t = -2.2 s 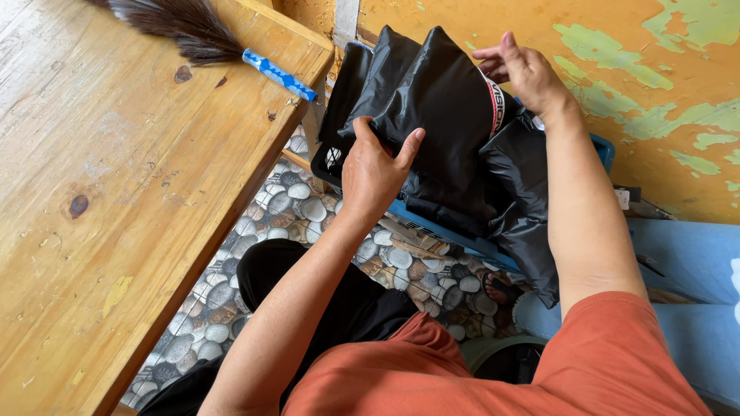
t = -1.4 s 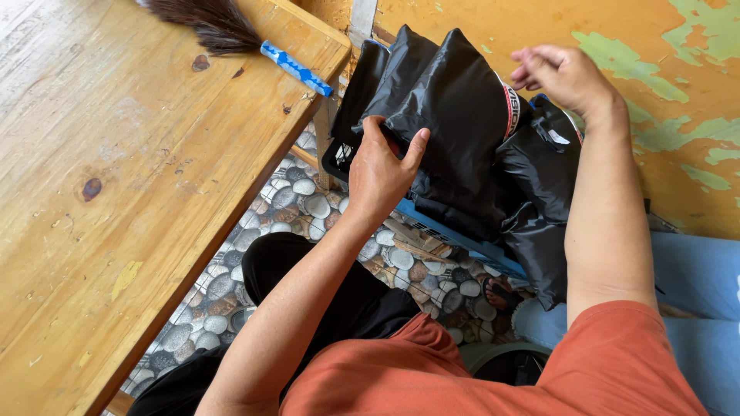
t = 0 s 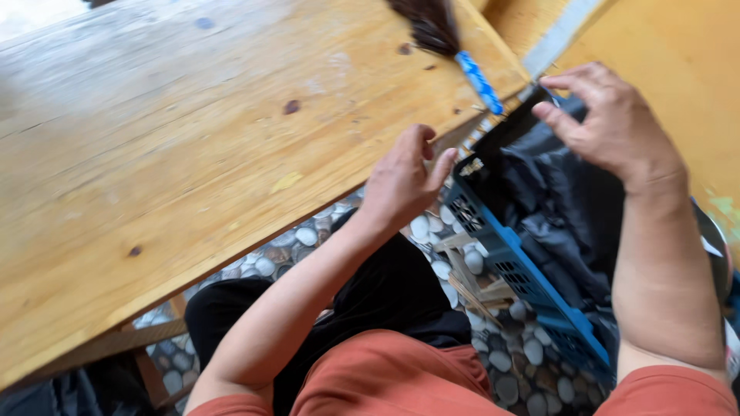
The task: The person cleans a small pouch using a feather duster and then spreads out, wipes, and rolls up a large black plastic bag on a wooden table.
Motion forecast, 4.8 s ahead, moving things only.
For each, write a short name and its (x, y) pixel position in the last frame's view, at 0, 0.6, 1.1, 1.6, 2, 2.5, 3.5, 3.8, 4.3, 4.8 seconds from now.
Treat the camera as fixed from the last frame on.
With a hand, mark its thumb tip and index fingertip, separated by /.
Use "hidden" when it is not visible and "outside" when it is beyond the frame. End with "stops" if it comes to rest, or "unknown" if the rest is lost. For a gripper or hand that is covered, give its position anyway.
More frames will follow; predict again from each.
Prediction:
left hand: (456, 161)/(436, 149) (141, 175)/(121, 172) outside outside outside outside outside outside outside outside
right hand: (541, 118)/(544, 88) (239, 161)/(225, 131) (53, 275)/(33, 254) outside outside outside (72, 410)/outside outside outside outside

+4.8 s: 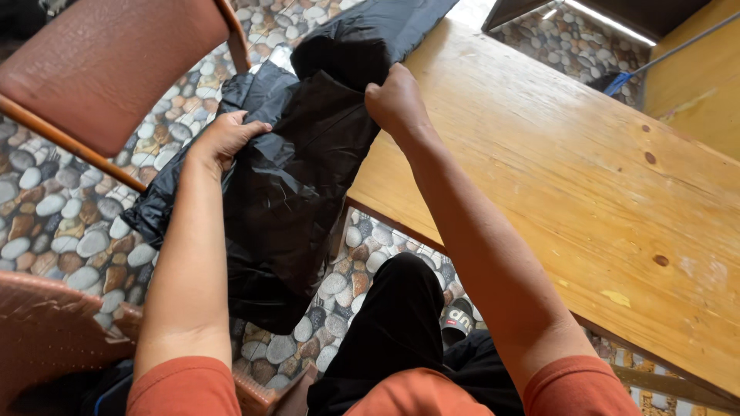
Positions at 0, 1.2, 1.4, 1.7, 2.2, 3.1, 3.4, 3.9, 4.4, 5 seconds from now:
large black plastic bag: (312, 133) (556, 200) (583, 194) (562, 174) (593, 174) (627, 189) (620, 181) (628, 191) (625, 188) (633, 185)
feather duster with blue handle: hidden outside outside outside outside outside outside (620, 195) outside outside
left hand: (273, 131)/(269, 127) (489, 123)/(482, 105) (510, 108)/(504, 72) (524, 104)/(527, 76) (550, 86)/(518, 34) (497, 102)/(459, 67) (483, 107)/(442, 77) (465, 101)/(448, 78) (449, 108)/(438, 80) (501, 137)/(482, 103)
right hand: (379, 93)/(379, 94) (558, 264)/(534, 252) (576, 262)/(529, 248) (615, 238)/(656, 204) (636, 239)/(657, 214) outside outside (533, 290)/(533, 243) (739, 361)/(734, 330) (693, 356)/(693, 322)

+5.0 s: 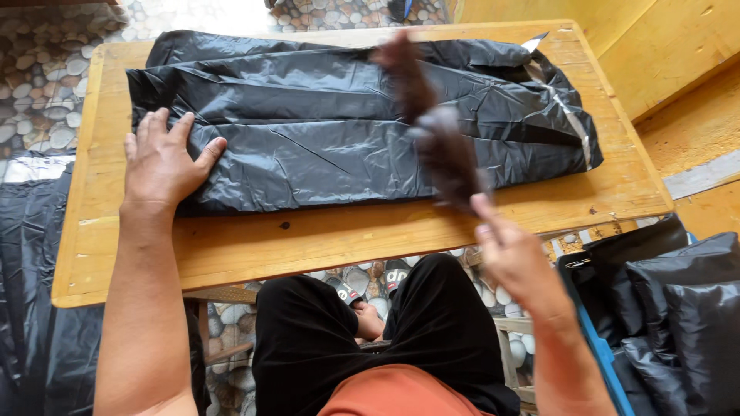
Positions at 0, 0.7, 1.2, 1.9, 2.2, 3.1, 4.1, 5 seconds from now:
large black plastic bag: (358, 121) (371, 119) (356, 123) (354, 125) (351, 125) (316, 136) (321, 98) (323, 66)
feather duster with blue handle: (443, 144) (229, 185) (591, 123) (620, 109) (580, 83) stops
left hand: (224, 147)/(193, 122) (162, 122)/(171, 128) (197, 146)/(172, 124) (180, 117)/(140, 141) (180, 115)/(166, 135) (117, 138)/(115, 140) (112, 95)/(96, 64) (67, 63)/(72, 52)
right hand: (484, 239)/(478, 206) (306, 283)/(284, 240) (602, 212)/(612, 180) (612, 184)/(630, 158) (588, 149)/(615, 121) (507, 89)/(508, 93) (539, 76)/(540, 42) (610, 42)/outside

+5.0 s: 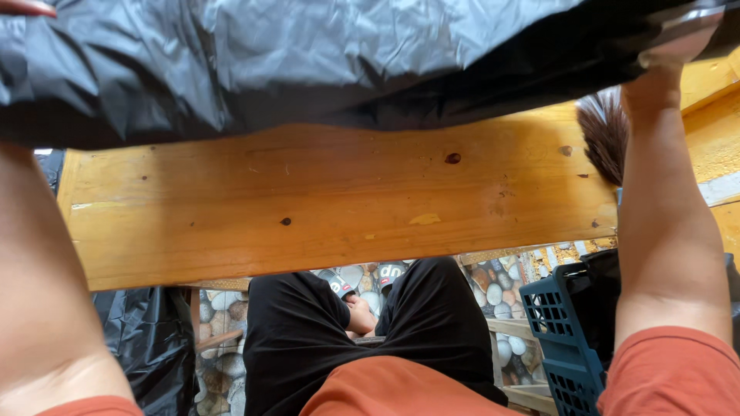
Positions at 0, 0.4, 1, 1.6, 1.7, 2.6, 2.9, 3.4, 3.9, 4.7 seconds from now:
large black plastic bag: (335, 58) (346, 156) (354, 135) (380, 117) (381, 111) (392, 108) (387, 108) (399, 109) (372, 109) (347, 117)
feather duster with blue handle: (604, 133) (604, 133) (604, 133) (656, 84) (631, 95) (246, 160) (522, 156) (243, 192) (592, 146) (602, 68)
left hand: (64, 36)/(70, 25) (120, 168)/(124, 155) (125, 140)/(98, 140) (183, 138)/(155, 133) (189, 133)/(161, 130) (171, 110)/(167, 123) (165, 109)/(162, 120) (169, 113)/(165, 122) (171, 116)/(165, 119) unknown
right hand: (630, 53)/outside (588, 125)/(574, 114) (627, 153)/(668, 141) (656, 151)/(666, 154) (637, 163)/(640, 156) (308, 242)/(294, 200) (512, 219)/(513, 186) (311, 274)/(296, 228) (583, 206)/(588, 181) (631, 135)/(642, 127)

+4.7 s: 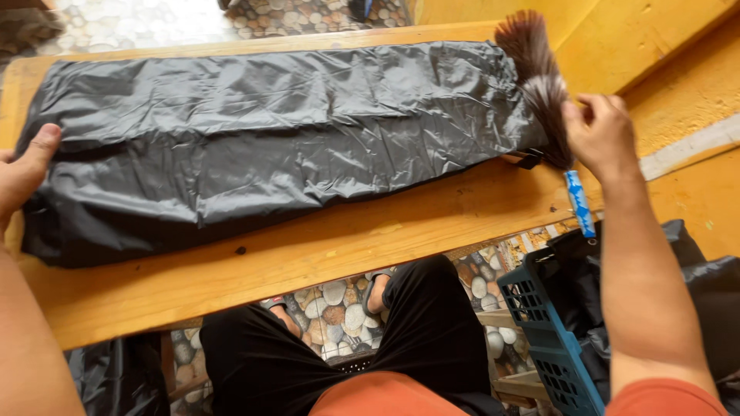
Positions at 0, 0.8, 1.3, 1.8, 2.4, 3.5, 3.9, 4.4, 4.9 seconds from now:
large black plastic bag: (288, 133) (262, 145) (265, 141) (262, 146) (266, 48) (295, 169) (288, 169) (299, 164) (282, 183)
right hand: (561, 117)/(572, 108) (471, 89)/(474, 97) (475, 65)/(475, 79) (468, 105)/(467, 102) (544, 9)/outside (482, 139)/(480, 108) (435, 242)/(392, 192) (460, 204)/(398, 182) (445, 204)/(417, 201)

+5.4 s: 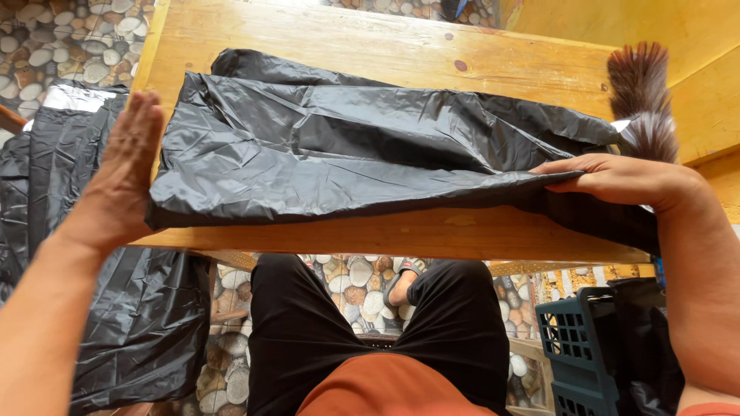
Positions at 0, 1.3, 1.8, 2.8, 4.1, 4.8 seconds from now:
large black plastic bag: (387, 150) (417, 117) (423, 92) (391, 136) (392, 135) (387, 138)
left hand: (189, 201)/(163, 119) (193, 111)/(188, 85) (177, 118)/(170, 93) (193, 111)/(180, 123) (257, 97)/(242, 82) (266, 103)/(236, 76)
right hand: (554, 195)/(528, 187) (666, 142)/(676, 135) (711, 75)/outside (595, 153)/(627, 138) (448, 143)/(453, 111) (543, 140)/(553, 117)

